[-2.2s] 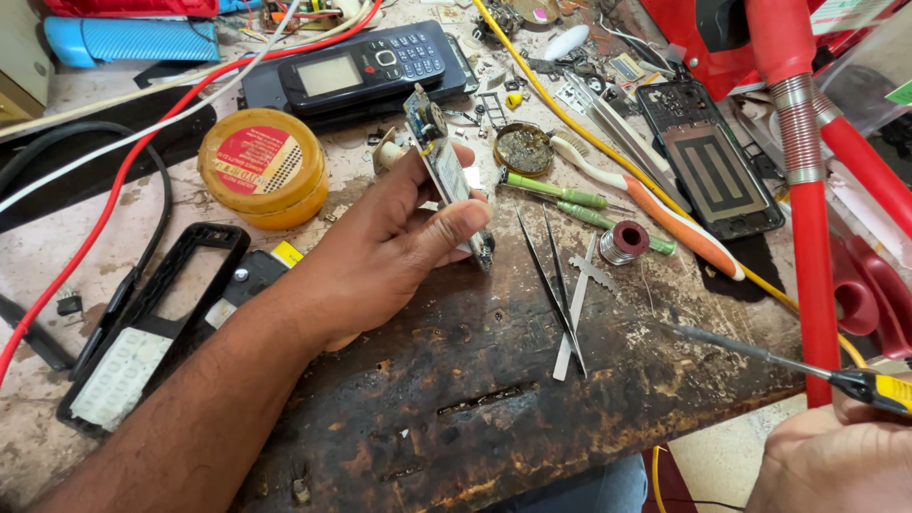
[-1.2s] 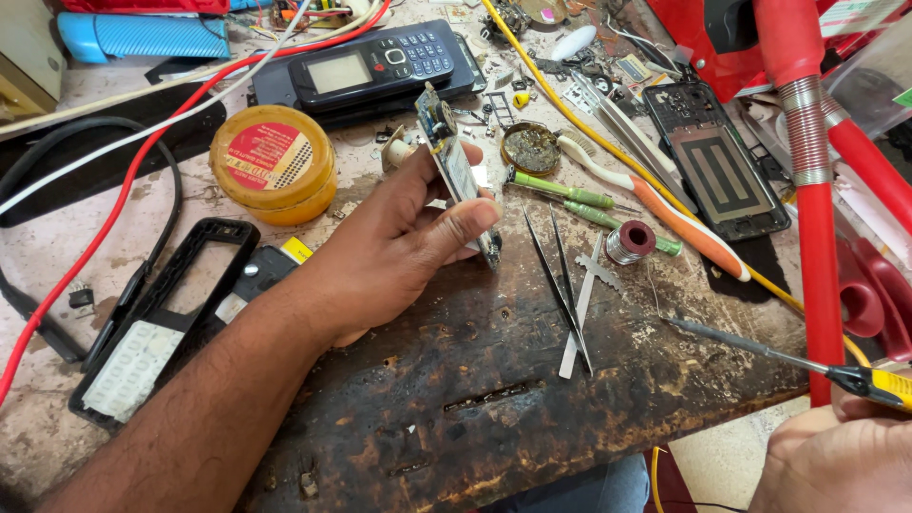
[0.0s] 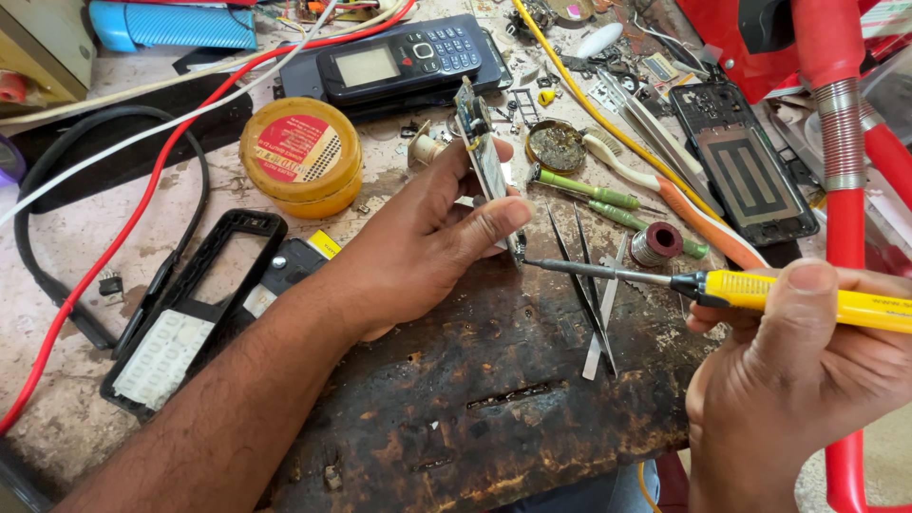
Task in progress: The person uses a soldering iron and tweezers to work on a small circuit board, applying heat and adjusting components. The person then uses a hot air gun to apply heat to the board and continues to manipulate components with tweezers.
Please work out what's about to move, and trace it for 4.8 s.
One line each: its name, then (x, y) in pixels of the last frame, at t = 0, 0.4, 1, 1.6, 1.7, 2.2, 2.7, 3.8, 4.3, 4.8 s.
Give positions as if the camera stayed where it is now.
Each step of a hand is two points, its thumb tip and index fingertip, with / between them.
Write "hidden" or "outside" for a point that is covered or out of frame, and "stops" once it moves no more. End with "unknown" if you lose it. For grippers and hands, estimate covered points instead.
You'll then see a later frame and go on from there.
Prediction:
left hand: (519, 204)/(506, 153) (518, 204)/(507, 155) (518, 204)/(504, 155) (521, 203)/(509, 154) (521, 203)/(510, 152) (525, 204)/(509, 152) (526, 208)/(524, 151) (527, 207)/(511, 158) stops
right hand: (808, 277)/(798, 285) (808, 280)/(795, 287) (811, 285)/(793, 295) (810, 292)/(800, 291) (813, 293)/(795, 300) (805, 297)/(791, 299) (802, 280)/(783, 287) (646, 418)/(711, 423) (601, 451)/(646, 456) (593, 451)/(628, 460)

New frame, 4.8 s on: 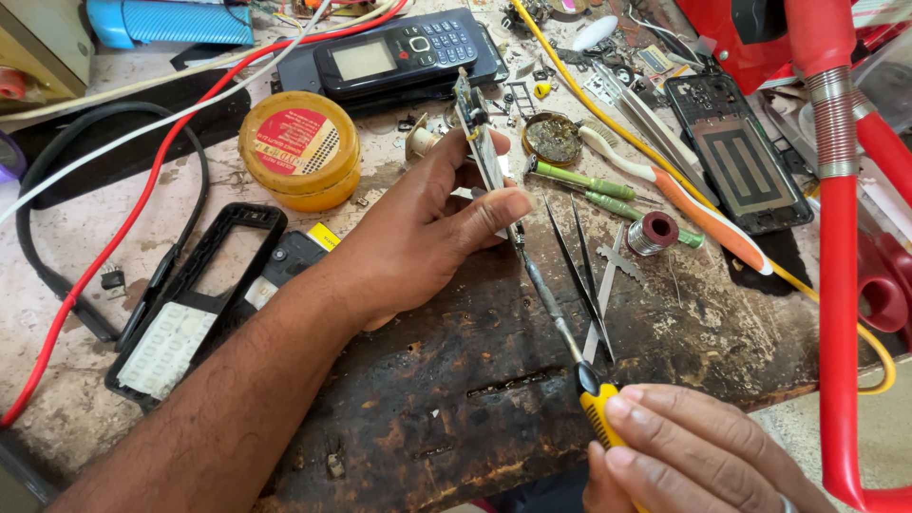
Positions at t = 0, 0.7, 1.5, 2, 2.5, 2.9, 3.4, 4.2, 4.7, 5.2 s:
left hand: (522, 198)/(505, 153) (522, 194)/(505, 151) (521, 195)/(505, 152) (507, 187)/(511, 149) (520, 223)/(548, 158) (518, 218)/(520, 205) (518, 213)/(518, 208) (520, 212)/(516, 213) (515, 202)/(523, 189) (514, 202)/(511, 213)
right hand: (591, 438)/(625, 445) (600, 450)/(643, 459) (642, 479)/(631, 448) (767, 424)/(807, 418) (879, 405)/(855, 392) (911, 430)/(852, 431) (884, 442)/(843, 443) outside/(873, 442) (851, 385)/(828, 392) (788, 331)/(798, 355)

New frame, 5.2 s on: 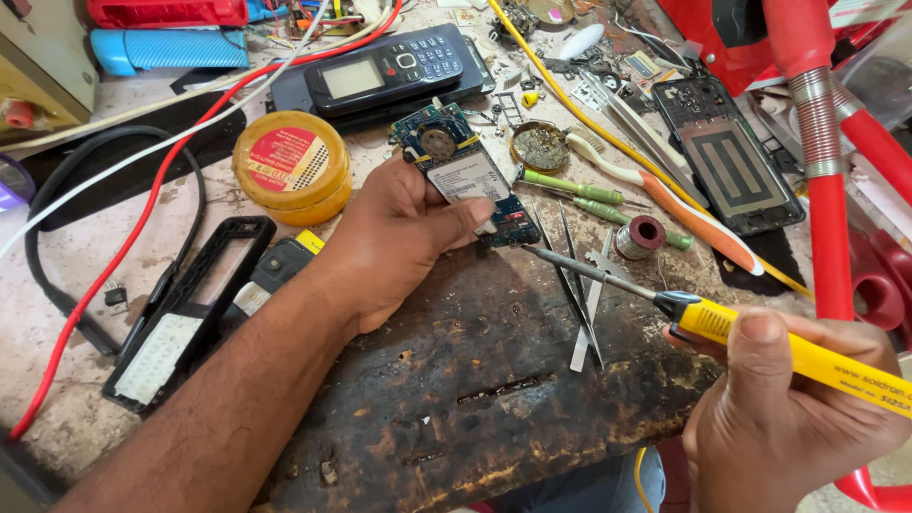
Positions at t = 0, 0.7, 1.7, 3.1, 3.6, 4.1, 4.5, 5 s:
left hand: (493, 210)/(491, 221) (489, 212)/(496, 211) (488, 207)/(499, 185) (490, 207)/(500, 190) (491, 209)/(501, 194) (491, 208)/(499, 187) (488, 210)/(494, 182) (489, 210)/(494, 181)
right hand: (758, 328)/(771, 351) (775, 313)/(765, 323) (607, 419)/(667, 402) (602, 427)/(636, 419) (611, 427)/(647, 419) (611, 430)/(648, 415) (572, 430)/(608, 425) (568, 428)/(592, 427)

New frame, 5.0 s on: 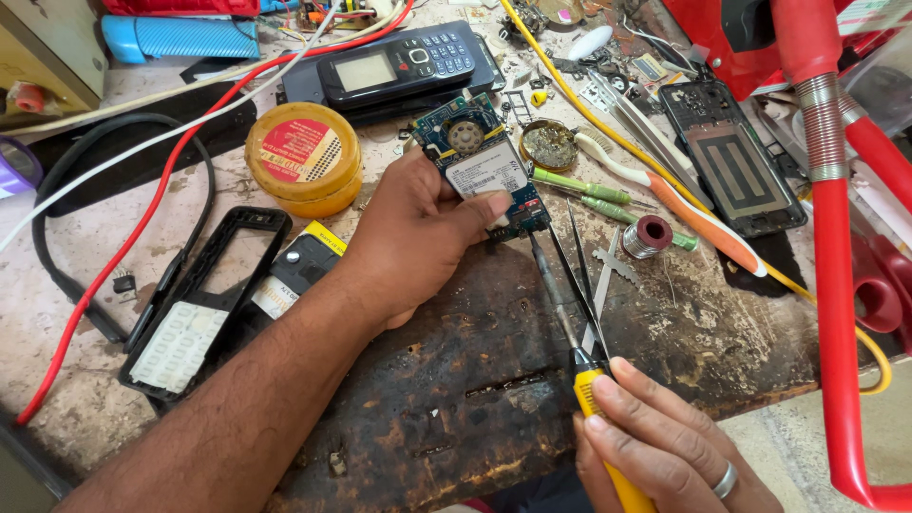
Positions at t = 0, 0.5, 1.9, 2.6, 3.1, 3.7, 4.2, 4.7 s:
left hand: (504, 203)/(510, 175) (504, 203)/(516, 193) (501, 201)/(508, 180) (505, 205)/(507, 205) (506, 212)/(511, 183) (509, 213)/(512, 180) (506, 203)/(506, 170) (506, 202)/(505, 164)
right hand: (580, 420)/(606, 419) (698, 416)/(738, 409) (806, 349)/(812, 331) (724, 337)/(736, 342) (723, 329)/(736, 328) (727, 361)/(744, 344) (646, 401)/(675, 380) (627, 410)/(653, 400)

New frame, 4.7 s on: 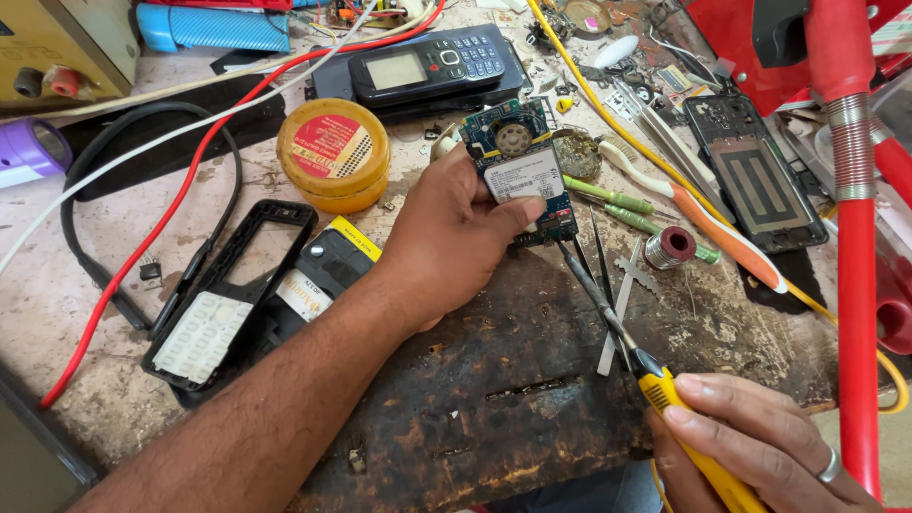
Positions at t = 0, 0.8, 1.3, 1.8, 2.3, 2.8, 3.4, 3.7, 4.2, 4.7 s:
right hand: (651, 419)/(681, 411) (656, 459)/(643, 423) (645, 439)/(643, 417) (651, 436)/(650, 417) (653, 450)/(645, 421) (659, 461)/(637, 427) (655, 456)/(641, 422) (652, 459)/(638, 425) (667, 455)/(660, 440) (666, 455)/(658, 432)

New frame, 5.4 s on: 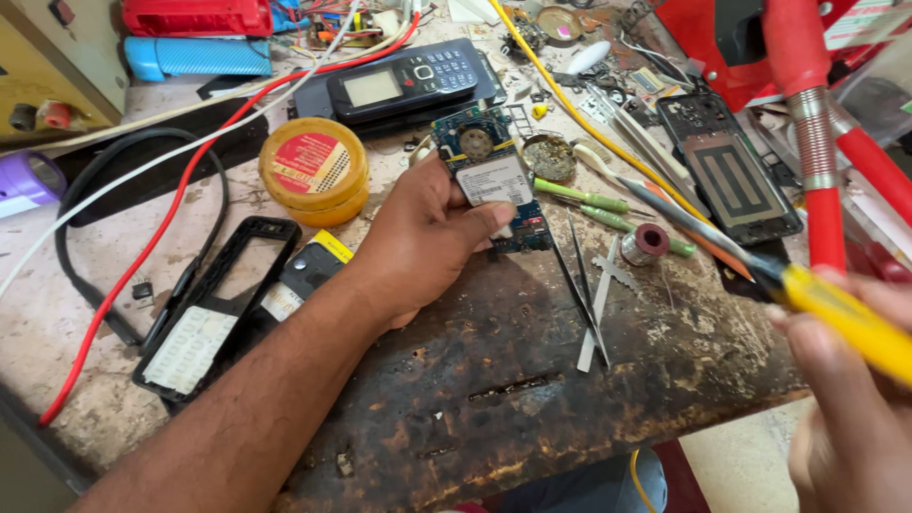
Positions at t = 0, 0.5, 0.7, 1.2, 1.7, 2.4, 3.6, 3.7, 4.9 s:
left hand: (508, 213)/(508, 185) (503, 211)/(510, 177) (503, 210)/(507, 172) (501, 211)/(506, 184) (502, 214)/(505, 183) (505, 214)/(505, 181) (502, 210)/(503, 167) stops
right hand: (801, 342)/(831, 314) (659, 167)/(699, 151) (668, 171)/(707, 153) (751, 323)/(763, 335) (727, 314)/(747, 326) (716, 322)/(750, 335) (668, 383)/(718, 368) (654, 382)/(701, 380) (616, 429)/(629, 413)

